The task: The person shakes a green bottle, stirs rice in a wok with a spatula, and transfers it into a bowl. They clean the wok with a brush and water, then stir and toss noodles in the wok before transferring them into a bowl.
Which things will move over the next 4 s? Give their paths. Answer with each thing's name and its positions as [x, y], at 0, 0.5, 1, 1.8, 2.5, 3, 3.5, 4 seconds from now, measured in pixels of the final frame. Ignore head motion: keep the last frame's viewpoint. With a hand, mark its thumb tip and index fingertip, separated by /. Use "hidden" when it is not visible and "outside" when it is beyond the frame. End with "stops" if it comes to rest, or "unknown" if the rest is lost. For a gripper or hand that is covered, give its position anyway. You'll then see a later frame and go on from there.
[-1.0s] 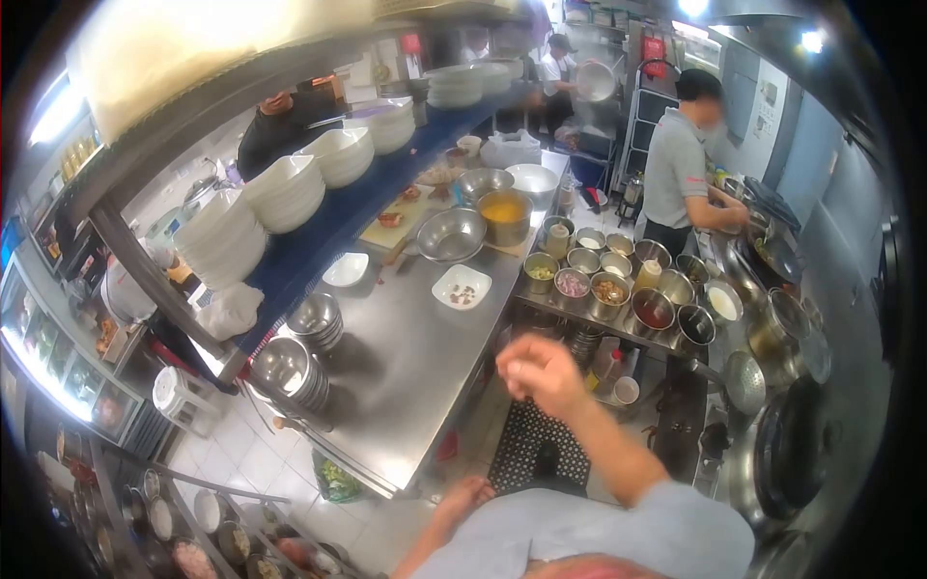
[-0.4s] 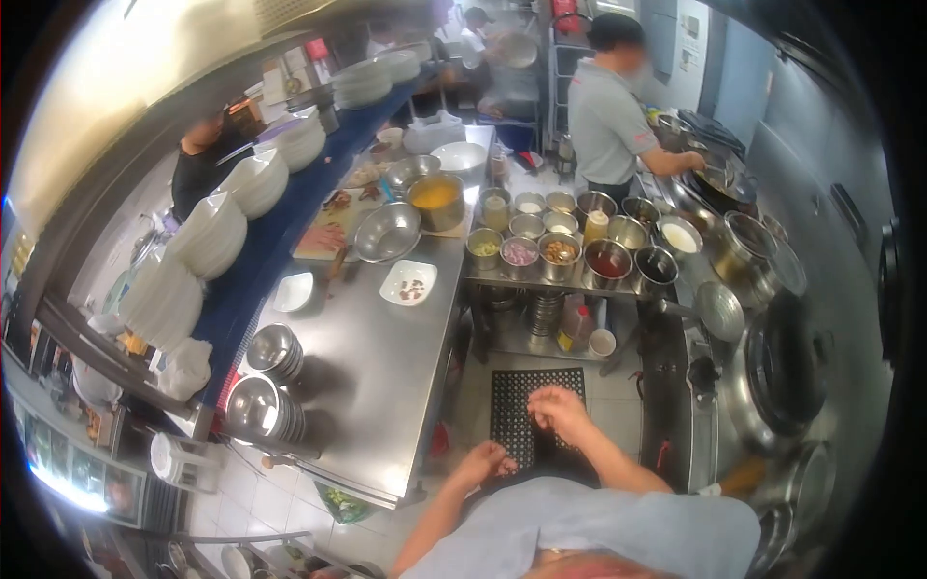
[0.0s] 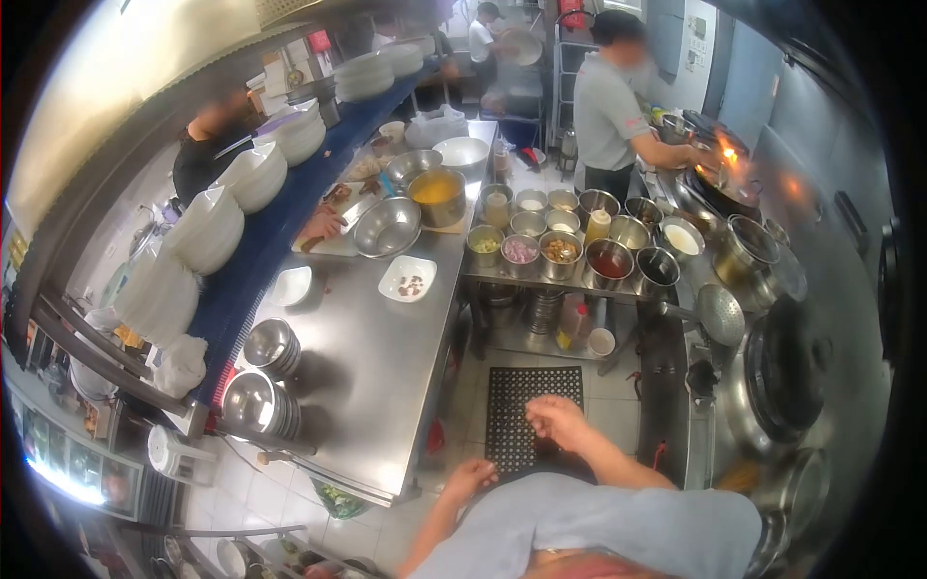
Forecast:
left hand: [492, 465]/[494, 470] [492, 456]/[494, 461] [497, 467]/[498, 473] [471, 458]/[478, 464] [459, 474]/[485, 479] [456, 505]/[447, 497] [230, 258]/[226, 269] [227, 261]/[230, 274]
right hand: [533, 407]/[531, 408] [554, 345]/[546, 348] outside [473, 470]/[464, 459] [480, 466]/[481, 460] [496, 462]/[498, 459] [480, 457]/[483, 456] [456, 391]/[453, 392]

